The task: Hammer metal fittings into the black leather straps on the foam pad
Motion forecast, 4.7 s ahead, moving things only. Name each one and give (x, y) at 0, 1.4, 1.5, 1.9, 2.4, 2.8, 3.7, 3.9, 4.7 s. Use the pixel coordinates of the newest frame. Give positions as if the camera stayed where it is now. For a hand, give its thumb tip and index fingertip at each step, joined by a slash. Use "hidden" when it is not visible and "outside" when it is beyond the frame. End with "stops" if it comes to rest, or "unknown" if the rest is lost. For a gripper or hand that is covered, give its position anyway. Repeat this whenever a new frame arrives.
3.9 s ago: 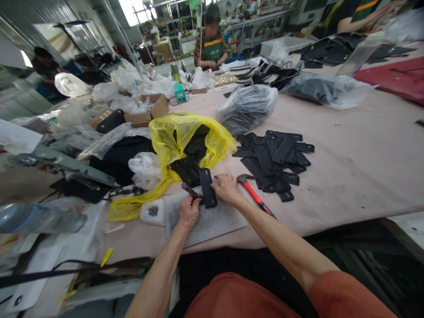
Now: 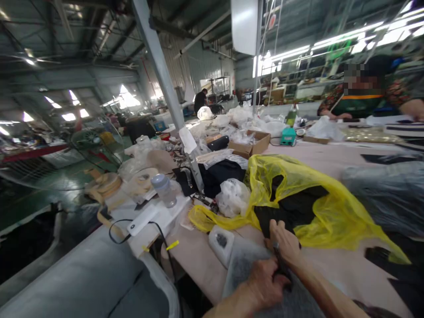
metal punch tool: (280, 259) (276, 247) (285, 249) (290, 253) (292, 255) (302, 263) (310, 267) stops
black leather strap: (270, 223) outside outside outside outside outside outside stops
left hand: (285, 283)/(288, 277) (290, 266)/(289, 259) (298, 268)/(298, 262) (305, 271)/(305, 267) (307, 273)/(307, 269) (309, 276)/(313, 275) stops
right hand: (270, 236)/(271, 227) outside/(320, 317) outside/(319, 316) outside/(319, 313) outside/(320, 312) outside/(322, 314) outside outside outside

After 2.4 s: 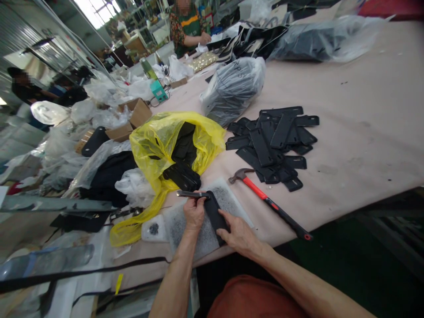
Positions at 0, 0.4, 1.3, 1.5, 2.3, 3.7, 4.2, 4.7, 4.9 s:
red and black claw hammer: (265, 199) (265, 199) (262, 170) (233, 198) (238, 187) (257, 191) stops
metal punch tool: (192, 194) (200, 193) (204, 190) (204, 190) (205, 191) (187, 197) stops
black leather strap: (216, 217) (217, 218) (206, 229) stops
left hand: (203, 197)/(204, 193) (206, 197)/(208, 193) (206, 198)/(208, 193) (206, 198)/(208, 194) (207, 198)/(208, 194) (197, 203)/(199, 201) stops
right hand: (220, 230)/(218, 210) (220, 229)/(217, 211) (256, 182)/(259, 192) (237, 200)/(251, 206) (236, 194)/(246, 200) (215, 207)/(210, 200) (211, 199)/(211, 199) (228, 217)/(228, 217) (266, 233)/(266, 231)

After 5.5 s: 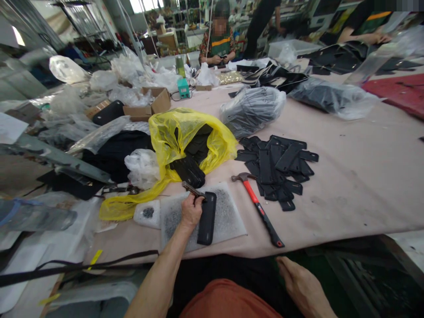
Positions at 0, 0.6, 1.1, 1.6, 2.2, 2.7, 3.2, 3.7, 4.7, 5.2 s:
red and black claw hammer: (256, 202) (256, 202) (256, 202) (256, 202) (256, 202) (256, 202) (256, 202) (256, 202) (256, 205) (279, 186)
metal punch tool: (193, 190) (186, 192) (191, 193) (193, 193) (196, 195) (194, 196) (197, 196) (205, 196) (210, 195) (209, 194)
black leather strap: (207, 218) (208, 196) (206, 189) stops
left hand: (201, 197)/(202, 197) (195, 195)/(196, 194) (200, 198)/(203, 196) (202, 198)/(205, 196) (205, 198)/(207, 196) (204, 198)/(207, 196) (205, 199)/(208, 197) (207, 200)/(211, 196) stops
right hand: (281, 265)/(275, 264) (210, 219)/(206, 201) (211, 208)/(209, 193) (216, 206)/(212, 191) (216, 206)/(211, 191) (217, 205)/(212, 191) (216, 206)/(211, 191) (216, 206)/(211, 191) (252, 209)/(253, 209) (273, 198)/(275, 205)

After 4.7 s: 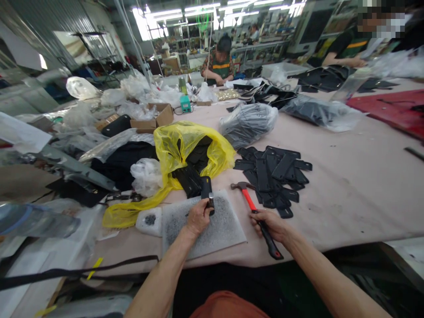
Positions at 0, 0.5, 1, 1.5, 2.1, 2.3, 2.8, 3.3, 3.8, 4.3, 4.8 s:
red and black claw hammer: (255, 213) (273, 192) (255, 209) (265, 210) (255, 208) stops
metal punch tool: (211, 202) (210, 201) (211, 204) (210, 201) (206, 200) (202, 195) (196, 196) (190, 197) (186, 197) stops
black leather strap: (207, 194) (207, 194) (207, 194) (207, 194) (207, 194) (207, 194) (207, 194) (209, 192) (235, 176) (258, 163) (258, 163)
black leather strap: hidden hidden hidden hidden hidden hidden hidden hidden hidden (191, 175) (205, 182)
left hand: (209, 208)/(212, 203) (209, 208)/(211, 205) (208, 208)/(212, 205) (209, 208)/(211, 206) (209, 207)/(211, 205) (206, 204)/(208, 201) (201, 203)/(204, 201) (196, 202)/(198, 201) (193, 201)/(194, 201) stops
right hand: (251, 216)/(252, 216) (266, 201)/(269, 208) (256, 214)/(268, 222) (263, 218)/(272, 226) (218, 211)/(214, 199) (214, 211)/(209, 200) (215, 210)/(212, 202) (211, 186)/(212, 188) (223, 166)/(221, 165) (191, 188)/(190, 182) (211, 190)/(210, 177)

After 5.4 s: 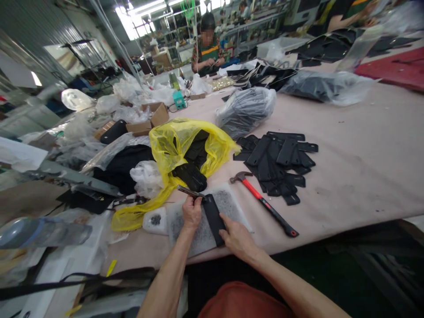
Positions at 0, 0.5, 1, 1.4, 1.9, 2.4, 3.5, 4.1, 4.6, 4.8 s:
red and black claw hammer: (260, 199) (260, 199) (260, 199) (260, 199) (260, 199) (261, 201) (246, 194) (260, 183) (256, 193) (256, 193)
metal punch tool: (191, 193) (197, 193) (197, 192) (197, 193) (203, 192) (206, 191) (210, 192) (206, 189) (205, 191) (198, 183)
left hand: (199, 197)/(200, 196) (205, 197)/(207, 195) (206, 196)/(207, 194) (206, 196)/(208, 194) (208, 197)/(211, 193) (208, 198)/(210, 196) (208, 199)/(210, 195) (208, 198)/(210, 195) (209, 197)/(211, 195) (204, 191)/(205, 191)
right hand: (222, 230)/(220, 213) (219, 231)/(220, 213) (220, 229)/(220, 213) (220, 230)/(220, 213) (219, 231)/(219, 215) (266, 207)/(267, 206) (249, 194)/(258, 198) (263, 192)/(269, 200) (217, 226)/(213, 206) (210, 237)/(207, 212)

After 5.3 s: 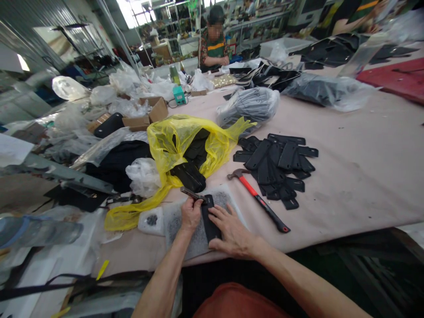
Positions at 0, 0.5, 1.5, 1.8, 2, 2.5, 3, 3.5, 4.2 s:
black leather strap: (211, 221) (211, 221) (211, 221) (211, 221) (211, 221) (209, 216) (205, 191) stops
right hand: (211, 241)/(208, 215) (210, 202)/(209, 201) unknown

